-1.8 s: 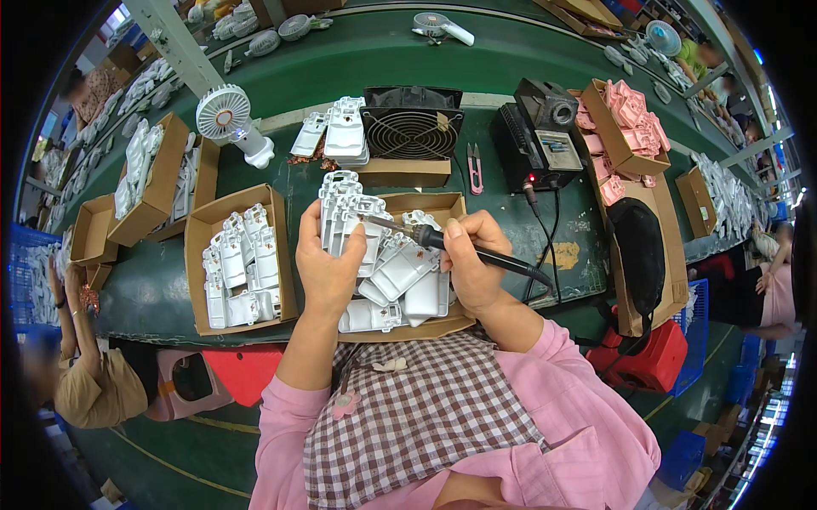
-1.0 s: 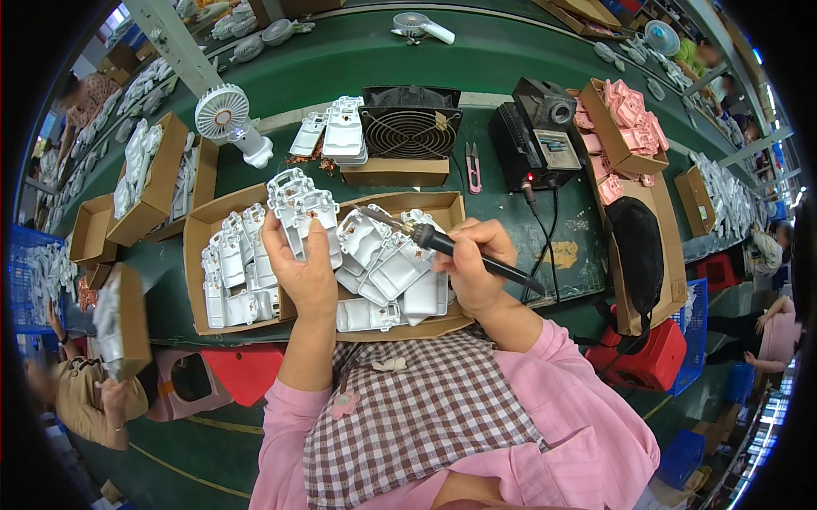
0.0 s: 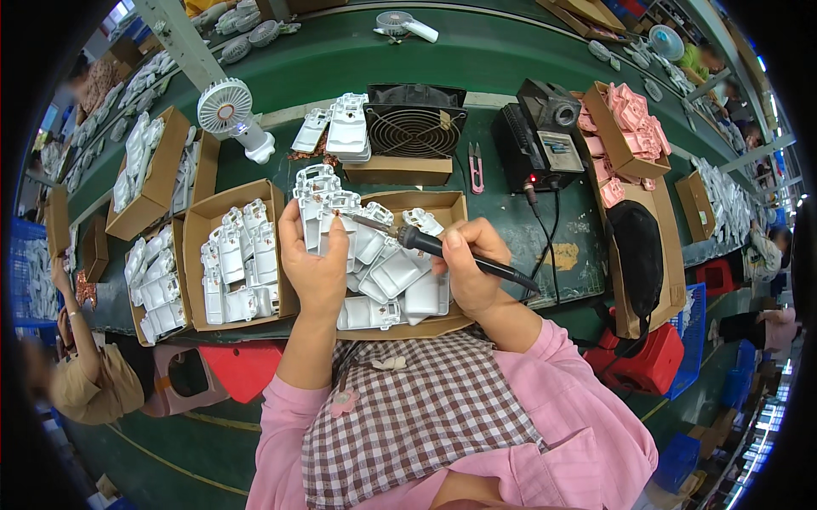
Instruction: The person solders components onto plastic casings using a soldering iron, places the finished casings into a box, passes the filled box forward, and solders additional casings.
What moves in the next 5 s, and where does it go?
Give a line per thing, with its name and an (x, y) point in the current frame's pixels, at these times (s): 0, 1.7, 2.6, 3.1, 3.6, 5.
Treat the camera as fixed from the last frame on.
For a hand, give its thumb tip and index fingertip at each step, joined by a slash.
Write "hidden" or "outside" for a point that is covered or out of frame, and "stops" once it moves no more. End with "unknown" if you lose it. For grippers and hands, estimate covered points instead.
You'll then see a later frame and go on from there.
stack of white plastic casings: (325, 210) (305, 215) (317, 219) (339, 215) stops
left hand: (337, 221)/(302, 199) (321, 225)/(288, 205) (318, 226)/(304, 210) (337, 222)/(331, 206) (339, 222)/(333, 206) (336, 230)/(325, 214)

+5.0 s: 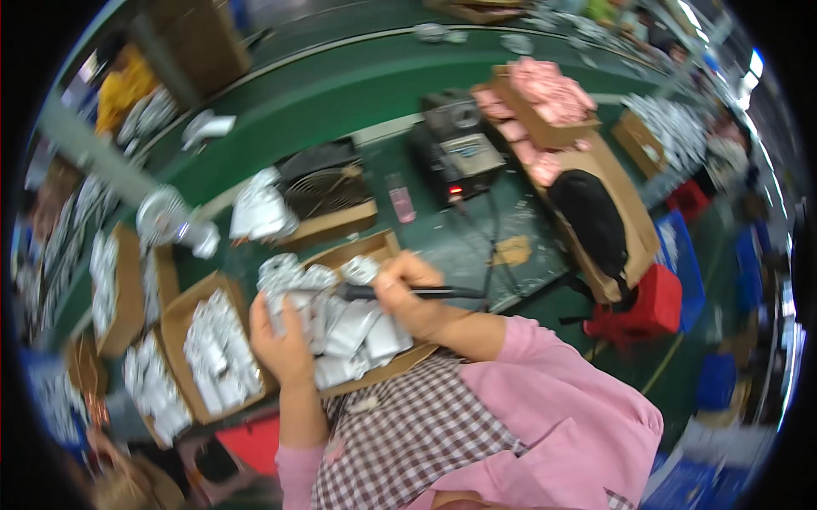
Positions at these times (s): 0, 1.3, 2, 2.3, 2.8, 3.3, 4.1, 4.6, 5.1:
black soldering iron: (380, 293) (384, 293) (378, 292) (377, 291) (378, 288) (379, 286) (390, 279) stops
stack of white plastic casings: (220, 348) (220, 348) (220, 348) (220, 348) (220, 348) (220, 348) (220, 348) (220, 348) (215, 368)
right hand: (384, 277)/(390, 286) (385, 280)/(391, 288) (382, 276)/(388, 285) (382, 275)/(388, 284) (386, 271)/(392, 281) (384, 271)/(390, 280) (401, 264)/(404, 272) (397, 261)/(401, 270) (394, 260)/(402, 270)

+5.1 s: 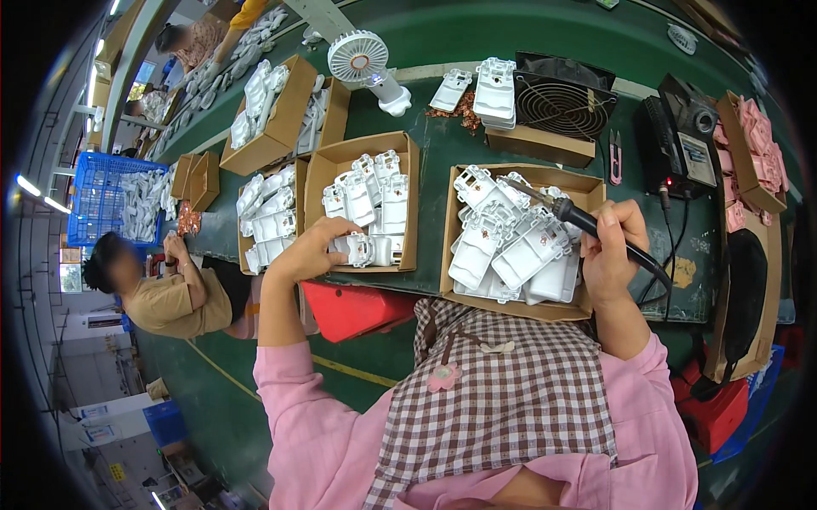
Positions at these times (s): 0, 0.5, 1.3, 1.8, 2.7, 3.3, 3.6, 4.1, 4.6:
black soldering iron: (588, 223) (588, 220) (589, 223) (595, 224) (596, 229) (594, 225) (595, 225) (607, 224) (644, 214)
stack of white plastic casings: (354, 224) (335, 217) (337, 203) (369, 182) (378, 173) (382, 192) (392, 193) (366, 189) (515, 198)
left hand: (344, 251)/(355, 231) (334, 224)/(322, 210) (344, 202)/(340, 193) (368, 180)/(344, 169) (373, 172)/(364, 165) (381, 193)/(383, 183) (396, 199)/(375, 183) (354, 207)/(370, 174) (520, 218)/(508, 172)
right hand: (605, 211)/(605, 225) (605, 206)/(604, 221) (601, 205)/(599, 221) (606, 210)/(602, 223) (608, 213)/(603, 225) (609, 211)/(605, 223) (615, 211)/(610, 224) (625, 212)/(619, 224) (674, 224)/(660, 223)

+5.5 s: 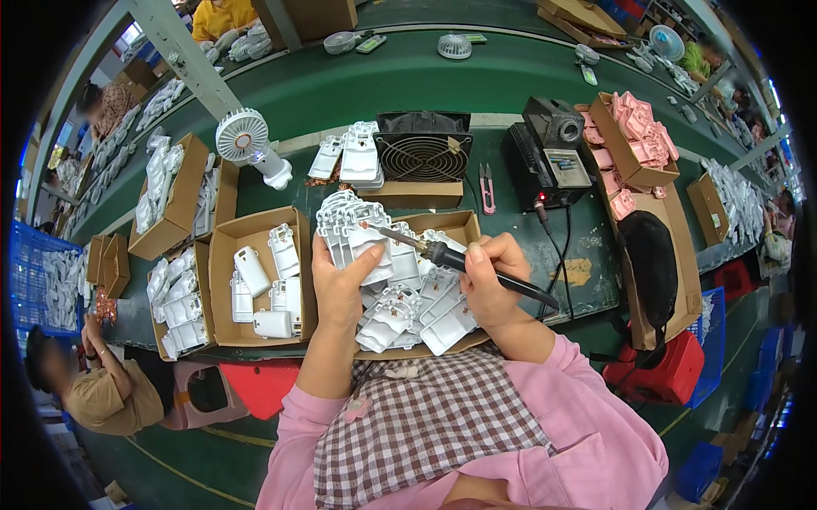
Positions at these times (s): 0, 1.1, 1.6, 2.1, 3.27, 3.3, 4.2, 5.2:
left hand: (377, 248)/(347, 219) (379, 248)/(353, 218) (382, 250)/(355, 218) (384, 250)/(355, 216) (367, 234)/(345, 212) (367, 234)/(345, 212) (369, 236)/(337, 212) (373, 239)/(341, 213)

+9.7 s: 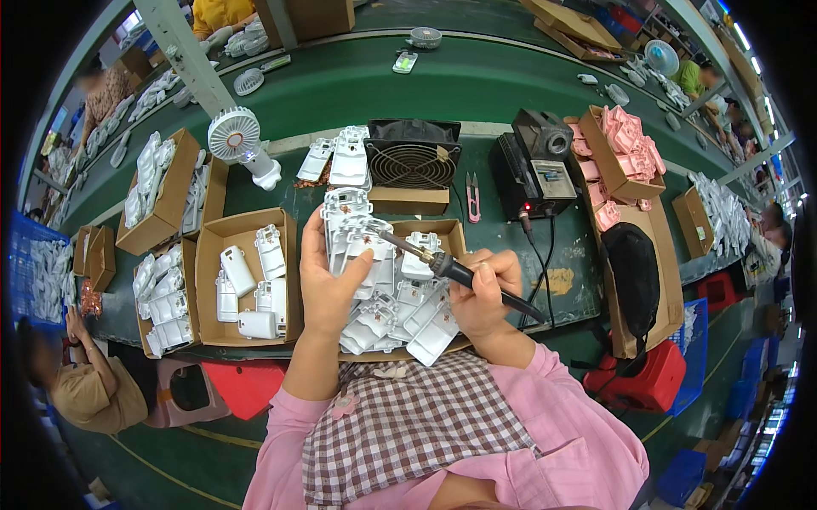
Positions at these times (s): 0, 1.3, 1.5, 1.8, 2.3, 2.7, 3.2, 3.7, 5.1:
black soldering iron: (466, 277) (444, 275) (443, 275) (448, 271) (446, 272) (446, 272) (461, 279) (449, 274) (448, 274)
left hand: (365, 249)/(333, 206) (352, 243)/(336, 218) (352, 243)/(336, 219) (354, 244)/(338, 220) (357, 246)/(343, 221) (358, 248)/(343, 222) (348, 239)/(349, 227) (354, 244)/(349, 231) (359, 249)/(357, 237)
right hand: (481, 270)/(480, 275) (450, 263)/(456, 273) (451, 262)/(456, 273) (455, 258)/(459, 270) (454, 261)/(457, 270) (454, 260)/(460, 270) (476, 270)/(477, 276) (458, 265)/(461, 272) (456, 263)/(460, 272)

